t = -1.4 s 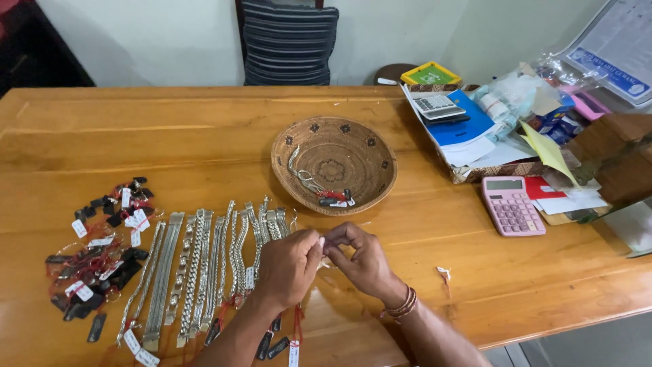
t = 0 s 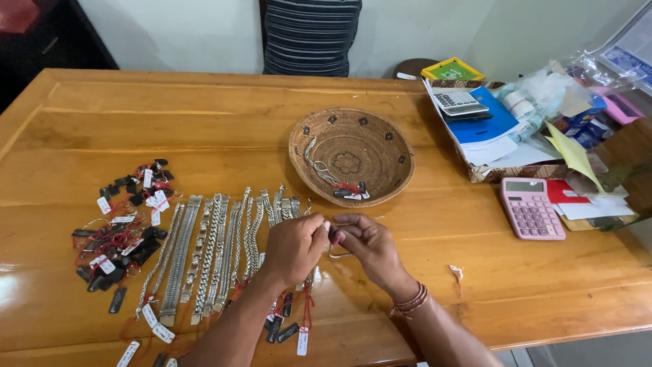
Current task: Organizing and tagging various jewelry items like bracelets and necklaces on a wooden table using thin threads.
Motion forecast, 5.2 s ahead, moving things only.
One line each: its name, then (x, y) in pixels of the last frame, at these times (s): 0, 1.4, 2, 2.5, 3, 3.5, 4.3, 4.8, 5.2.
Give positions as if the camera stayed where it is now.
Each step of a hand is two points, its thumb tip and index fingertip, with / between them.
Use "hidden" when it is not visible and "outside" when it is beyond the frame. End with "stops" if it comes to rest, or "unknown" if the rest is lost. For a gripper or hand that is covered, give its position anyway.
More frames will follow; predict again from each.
thin silver chain bracelet with tag: (334, 253) (329, 258) (340, 266) (334, 258) (331, 261) (333, 259) (339, 262) (335, 257) (336, 257)
small maroon polishing cloth: (335, 236) (335, 247) (336, 242) (336, 243) (340, 264) (339, 247) (336, 244) stops
left hand: (323, 226)/(314, 244) (327, 225)/(321, 244) (330, 231)/(321, 244) (329, 233)/(322, 240) (330, 241)/(332, 242) (327, 241)/(328, 237) (326, 240)/(331, 235) stops
right hand: (338, 235)/(334, 217) (333, 246)/(332, 241) (330, 245)/(329, 240) (330, 246)/(331, 243) (329, 254)/(330, 256) (337, 243)/(336, 233) (335, 246)/(334, 233) (337, 241)/(336, 228) (326, 248)/(325, 232)

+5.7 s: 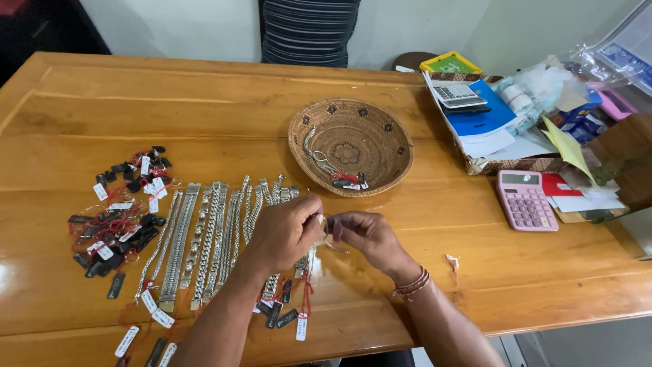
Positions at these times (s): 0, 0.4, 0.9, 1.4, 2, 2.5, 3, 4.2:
thin silver chain bracelet with tag: (326, 241) (334, 252) (341, 281) (340, 260) (313, 251) (323, 215) (331, 259) (329, 249)
small maroon polishing cloth: (335, 229) (336, 233) (336, 260) (332, 267) (364, 273) (335, 236) hidden hidden
left hand: (314, 215)/(323, 218) (327, 220)/(325, 232) (335, 242)/(339, 243) (331, 242)/(329, 249) (296, 224)/(296, 239) (310, 207)/(308, 214) (328, 297)/(326, 295) (295, 209)/(295, 202)
right hand: (333, 233)/(328, 231) (343, 235)/(329, 224) (338, 260)/(341, 255) (335, 271)/(344, 266) (368, 282)/(369, 266) (337, 224)/(334, 240) (321, 226)/(322, 233) (359, 114)/(364, 127)

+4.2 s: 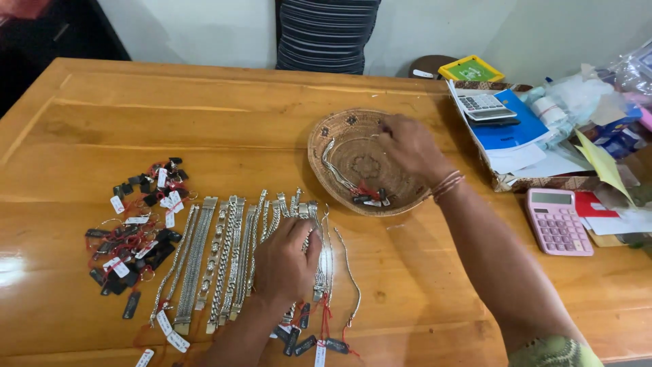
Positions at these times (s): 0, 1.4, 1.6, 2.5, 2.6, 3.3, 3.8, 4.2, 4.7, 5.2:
thin silver chain bracelet with tag: (344, 179) (389, 279) (391, 282) (384, 294) (394, 280) (378, 297) (376, 298) (380, 299) (378, 305) (385, 303)
small maroon polishing cloth: hidden hidden hidden (382, 296) (371, 305) (388, 295) (385, 297) (395, 290) (393, 299) (380, 317)
left hand: (314, 232)/(314, 223) (358, 337)/(350, 310) (366, 317)/(362, 299) (364, 315)/(360, 315) (366, 317)/(359, 316) (359, 313)/(357, 315) (355, 313)/(358, 313) (357, 324)/(357, 321) (358, 327)/(356, 327) (358, 329)/(357, 326)
right hand: (382, 130)/(387, 144) (429, 263)/(431, 250) (442, 284)/(427, 257) (384, 302)/(382, 293) (375, 310)/(371, 300) (392, 295)/(389, 295) (391, 296)/(382, 299) (400, 289)/(395, 292) (397, 297)/(391, 299) (387, 321)/(381, 328)

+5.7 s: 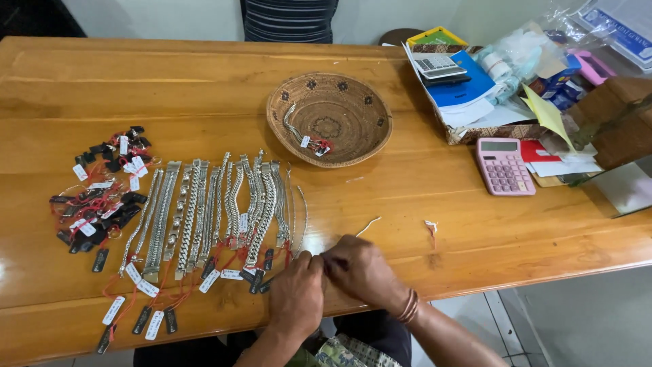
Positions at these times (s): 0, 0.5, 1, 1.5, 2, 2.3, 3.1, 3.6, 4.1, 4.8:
thin silver chain bracelet with tag: (357, 234) (355, 239) (354, 246) (349, 228) (346, 229) (354, 219) (354, 229) (348, 233) (343, 242) (348, 240)
small maroon polishing cloth: (329, 263) (328, 266) (402, 223) (380, 211) (357, 224) (329, 244) (333, 254) (340, 242) (347, 237) (366, 221)
left hand: (321, 269)/(318, 273) (324, 270)/(318, 277) (318, 281)/(320, 268) (323, 254)/(319, 255) (331, 260)/(323, 256) (324, 257)/(324, 252) (324, 261)/(323, 260) (324, 264)/(324, 261) stops
right hand: (327, 261)/(333, 270) (328, 268)/(327, 270) (416, 226)/(400, 223) (382, 210)/(384, 210) (360, 226)/(359, 219) (332, 243)/(335, 246) (334, 254)/(331, 257) (342, 243)/(335, 240) (350, 240)/(340, 237) (364, 221)/(361, 219)

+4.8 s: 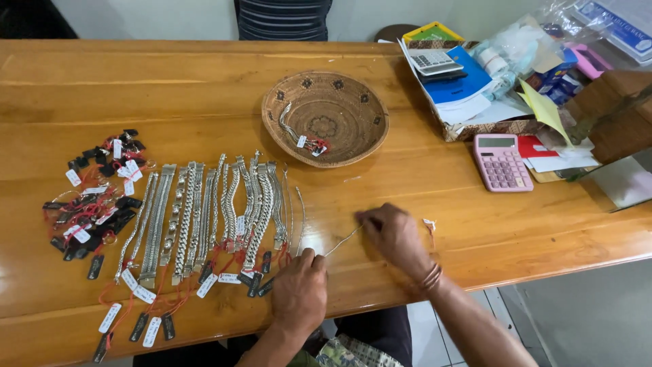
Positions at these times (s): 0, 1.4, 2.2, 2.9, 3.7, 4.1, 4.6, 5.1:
thin silver chain bracelet with tag: (345, 240) (339, 246) (347, 234) (340, 236) (354, 224) (349, 233) (339, 244) (337, 245)
small maroon polishing cloth: (364, 220) (347, 234) (378, 216) (354, 227) (340, 240) (377, 217) (350, 236) (348, 236)
right hand: (362, 221)/(359, 218) (347, 235)/(344, 234) (379, 214)/(383, 216) (356, 228)/(351, 226) (338, 239)/(335, 244) (380, 213)/(372, 207) (351, 239)/(348, 231) (346, 236)/(345, 237)

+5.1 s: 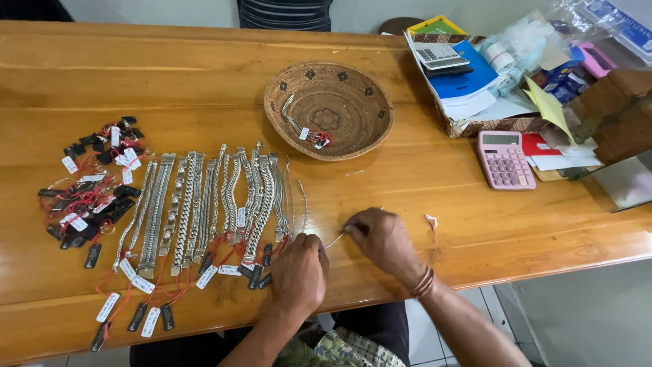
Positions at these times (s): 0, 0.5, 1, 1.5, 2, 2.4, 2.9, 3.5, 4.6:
thin silver chain bracelet with tag: (338, 238) (357, 218) (360, 219) (349, 230) (360, 217) (348, 227) (353, 220) (366, 216) (359, 223)
small maroon polishing cloth: (349, 228) (330, 244) (331, 245) (378, 215) (333, 240) (342, 228) (326, 245) (342, 240) (383, 198)
left hand: (318, 250)/(318, 252) (321, 249)/(318, 250) (321, 249)/(319, 255) (321, 251)/(316, 249) (324, 245)/(321, 252) (321, 249)/(322, 251) (322, 255)/(321, 254) (333, 239)/(333, 245) (342, 244)/(331, 239)
right hand: (347, 228)/(346, 229) (328, 243)/(329, 247) (331, 241)/(333, 247) (380, 213)/(381, 213) (330, 239)/(333, 244) (339, 229)/(338, 228) (328, 244)/(332, 252) (344, 238)/(344, 244) (384, 198)/(379, 191)

